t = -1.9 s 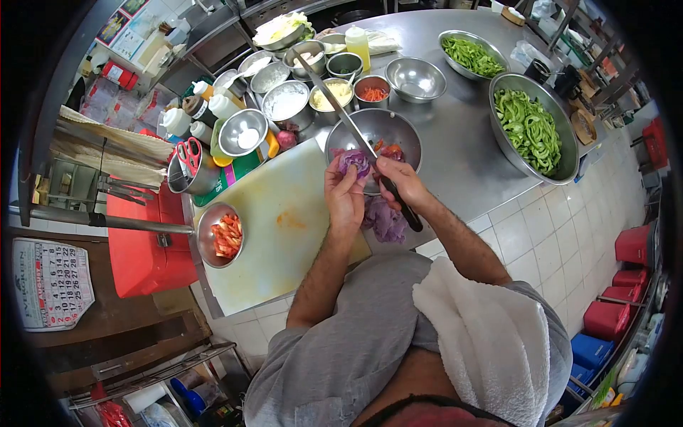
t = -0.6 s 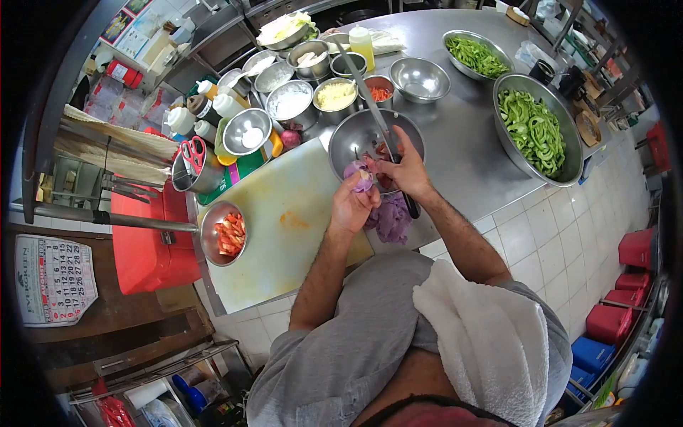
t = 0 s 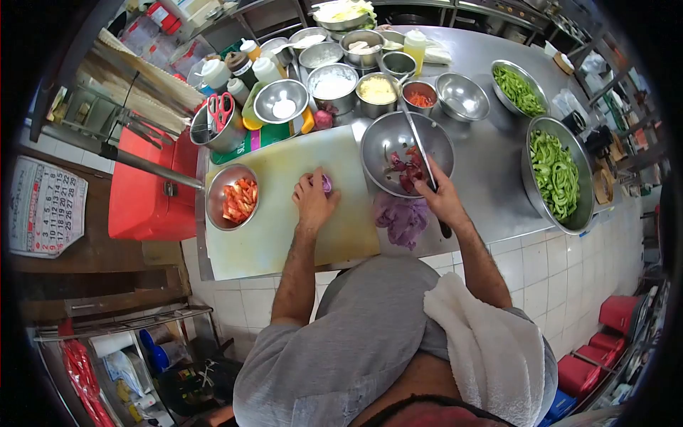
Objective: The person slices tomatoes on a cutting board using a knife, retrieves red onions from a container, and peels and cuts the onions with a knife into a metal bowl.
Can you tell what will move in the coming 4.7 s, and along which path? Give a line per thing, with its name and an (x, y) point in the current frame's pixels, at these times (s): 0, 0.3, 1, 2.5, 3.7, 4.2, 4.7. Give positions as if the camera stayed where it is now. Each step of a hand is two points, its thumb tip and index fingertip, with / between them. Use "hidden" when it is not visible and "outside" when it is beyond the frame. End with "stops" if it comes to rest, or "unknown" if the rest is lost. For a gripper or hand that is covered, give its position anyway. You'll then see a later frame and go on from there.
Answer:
large black-handled knife: (419, 146) (419, 151) (425, 162) (368, 148) (378, 140) (424, 136) (429, 140)
red onion: (323, 120) (323, 120) (328, 118) (387, 158) (394, 166) (400, 165) (400, 171)
left hand: (337, 194)/(319, 171) (333, 148)/(314, 129) (338, 126)/(323, 112) (392, 172)/(382, 144) (400, 174)/(396, 153) (389, 164)/(397, 148) (398, 172)/(399, 157)
right hand: (416, 187)/(421, 156) (423, 187)/(421, 173) (439, 198)/(426, 188) (405, 188)/(410, 153) (411, 185)/(410, 161) (437, 159)/(433, 197) (438, 152)/(424, 164)

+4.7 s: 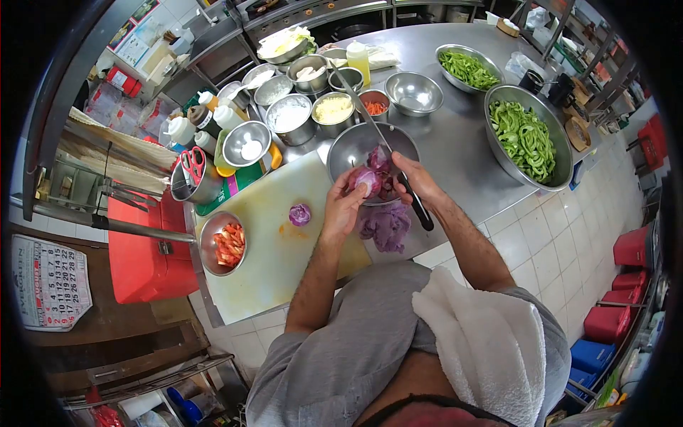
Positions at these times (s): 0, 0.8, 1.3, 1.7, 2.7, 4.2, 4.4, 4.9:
large black-handled knife: (384, 145) (335, 168) (371, 148) (369, 156) (378, 148) (371, 145) (372, 144) (359, 156)
red onion: (365, 181) (361, 177) (363, 180) (352, 173) (358, 180) (362, 181) (354, 177) (352, 172)
left hand: (363, 183)/(362, 168) (365, 181)/(353, 172) (360, 186)/(353, 171) (350, 176)/(344, 163) (352, 185)/(350, 168) (347, 185)/(350, 171) (342, 183)/(344, 164) (349, 175)/(341, 166)
right hand: (395, 153)/(386, 169) (373, 197)/(378, 170) (390, 164)/(378, 164) (383, 169)/(381, 163) (388, 155)/(382, 153) (380, 156)/(378, 148) (379, 157)/(379, 147) (377, 177)/(378, 163)

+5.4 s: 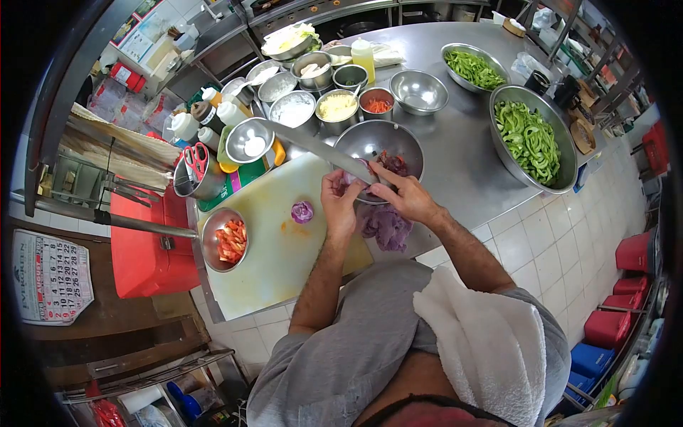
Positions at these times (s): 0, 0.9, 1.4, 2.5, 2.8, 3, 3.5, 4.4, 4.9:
large black-handled knife: (339, 159) (339, 159) (383, 147) (385, 162) (398, 154) (397, 154) (386, 158) (395, 158) (352, 159)
left hand: (357, 181)/(344, 171) (361, 176)/(353, 161) (359, 181)/(349, 162) (357, 179)/(347, 167) (345, 178)/(343, 164) (340, 175)/(348, 165) (346, 171)/(357, 167) (347, 164)/(355, 155) (347, 167)/(349, 156)
right hand: (373, 187)/(371, 158) (372, 192)/(379, 158) (395, 160)/(384, 173) (387, 166)/(375, 170) (398, 157)/(390, 160) (403, 159)/(400, 148) (392, 169)/(390, 151) (395, 169)/(398, 146) (374, 181)/(370, 154)

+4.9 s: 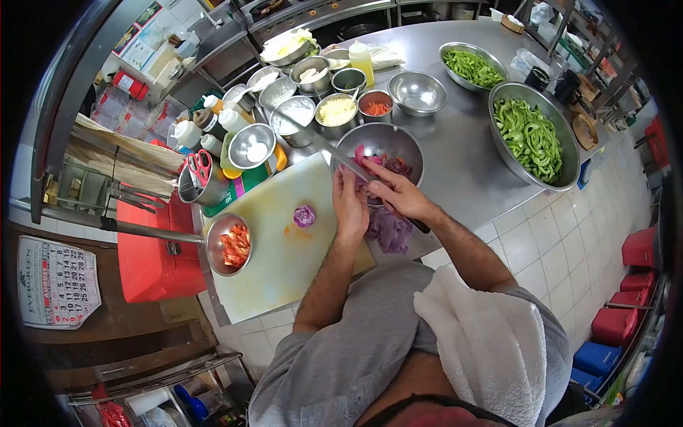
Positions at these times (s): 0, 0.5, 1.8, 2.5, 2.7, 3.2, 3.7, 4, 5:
large black-handled knife: (350, 163) (337, 162) (348, 160) (364, 141) (382, 150) (375, 163) (327, 165) (344, 157) (320, 186)
red onion: (356, 177) (359, 177) (358, 179) (365, 177) (354, 180) (340, 178) (341, 177) (338, 174) (264, 237)
left hand: (346, 171)/(348, 160) (349, 169)/(355, 162) (348, 169)/(357, 158) (370, 179)/(369, 163) (338, 179)/(350, 162) (328, 176)/(337, 169) (343, 176)/(343, 166) (346, 175)/(336, 161) (276, 229)/(269, 223)
right hand: (371, 184)/(368, 158) (376, 192)/(374, 155) (379, 183)/(373, 155) (377, 161)/(368, 159) (383, 153)/(378, 154) (378, 168)/(378, 152) (360, 194)/(361, 162) (363, 183)/(359, 163) (319, 207)/(331, 182)

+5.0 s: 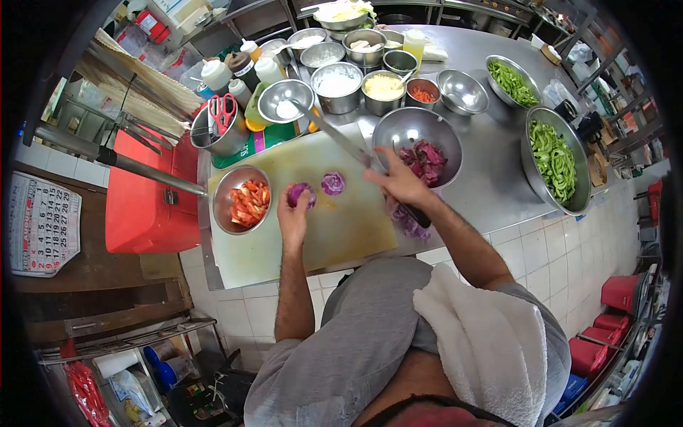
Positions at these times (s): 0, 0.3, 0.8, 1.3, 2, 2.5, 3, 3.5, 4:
large black-handled knife: (361, 156) (360, 178) (367, 183) stops
red onion: (301, 195) (300, 202) (302, 203) (327, 218) stops
white towel: (488, 342) (488, 342) (488, 342) (488, 342) (489, 353) outside outside outside outside
left hand: (305, 191)/(296, 183) (306, 198)/(292, 187) (307, 203)/(289, 190) (359, 221)/(340, 206) (382, 254)/(364, 236) (362, 254)/(344, 237) (342, 254)/(324, 236) (342, 249)/(322, 235) (339, 255)/(319, 241)
right hand: (366, 175)/(377, 154) (367, 207)/(375, 176) (447, 344)/(422, 305) (507, 347)/(498, 310) (560, 321)/(573, 277) unknown

